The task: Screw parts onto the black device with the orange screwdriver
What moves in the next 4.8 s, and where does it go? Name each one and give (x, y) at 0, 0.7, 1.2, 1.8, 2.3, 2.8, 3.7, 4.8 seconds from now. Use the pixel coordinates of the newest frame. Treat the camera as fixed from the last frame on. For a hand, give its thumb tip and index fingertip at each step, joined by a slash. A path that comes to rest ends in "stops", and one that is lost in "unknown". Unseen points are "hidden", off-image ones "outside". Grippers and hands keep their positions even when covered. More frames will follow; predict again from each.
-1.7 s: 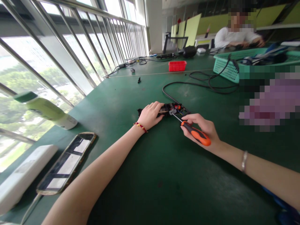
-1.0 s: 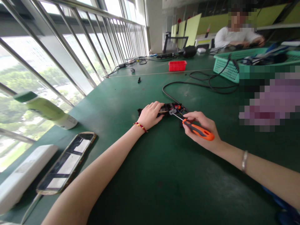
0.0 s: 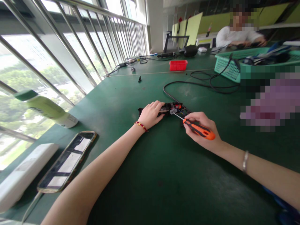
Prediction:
orange and black screwdriver: (198, 128) (198, 131) (199, 131) (200, 130) (205, 126) (207, 124) (204, 120) (205, 121)
right hand: (186, 127)/(186, 120) (185, 127)/(186, 119) (185, 126)/(185, 121) (185, 126)/(185, 124) (190, 121)/(191, 120) (191, 117)/(192, 117) (189, 117)/(188, 116) (191, 116)/(193, 113)

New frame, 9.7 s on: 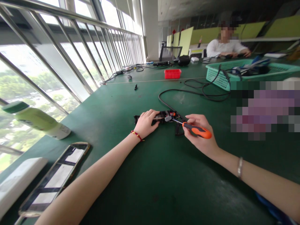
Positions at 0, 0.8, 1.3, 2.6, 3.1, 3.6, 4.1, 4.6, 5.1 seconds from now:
orange and black screwdriver: (196, 130) (196, 129) (196, 129) (195, 135) (196, 130) (195, 135) (197, 133) (195, 134) (192, 137)
right hand: (184, 129)/(186, 120) (184, 128)/(185, 120) (185, 128)/(187, 120) (183, 131)/(183, 125) (185, 129)/(185, 121) (183, 130)/(183, 125) (184, 129)/(185, 122) (183, 129)/(184, 122) (182, 133)/(181, 128)

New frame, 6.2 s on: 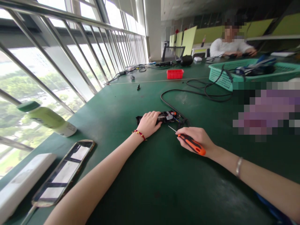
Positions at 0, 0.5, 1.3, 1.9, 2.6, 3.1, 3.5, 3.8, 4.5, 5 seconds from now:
orange and black screwdriver: (190, 142) (187, 149) (190, 148) (189, 146) (193, 137) (191, 124) (191, 125) (190, 125) (190, 127) (183, 135)
black corded device: (162, 117) (144, 127) (96, 123) (91, 121) (171, 127) (171, 113) (171, 114) (171, 114) (168, 115) (162, 116)
left hand: (161, 122)/(161, 115) (150, 132)/(144, 130) (106, 123)/(102, 126) (95, 122)/(90, 117) (172, 133)/(173, 121) (145, 110)/(148, 105) (104, 128)/(116, 120) (115, 136)/(121, 133) (168, 131)/(168, 131) (167, 130)/(170, 130)
right hand: (180, 139)/(176, 136) (177, 147)/(173, 143) (180, 145)/(175, 143) (178, 144)/(173, 141) (185, 133)/(177, 125) (187, 128)/(183, 115) (187, 129)/(181, 115) (187, 129)/(181, 115) (185, 130)/(180, 117) (181, 136)/(171, 126)

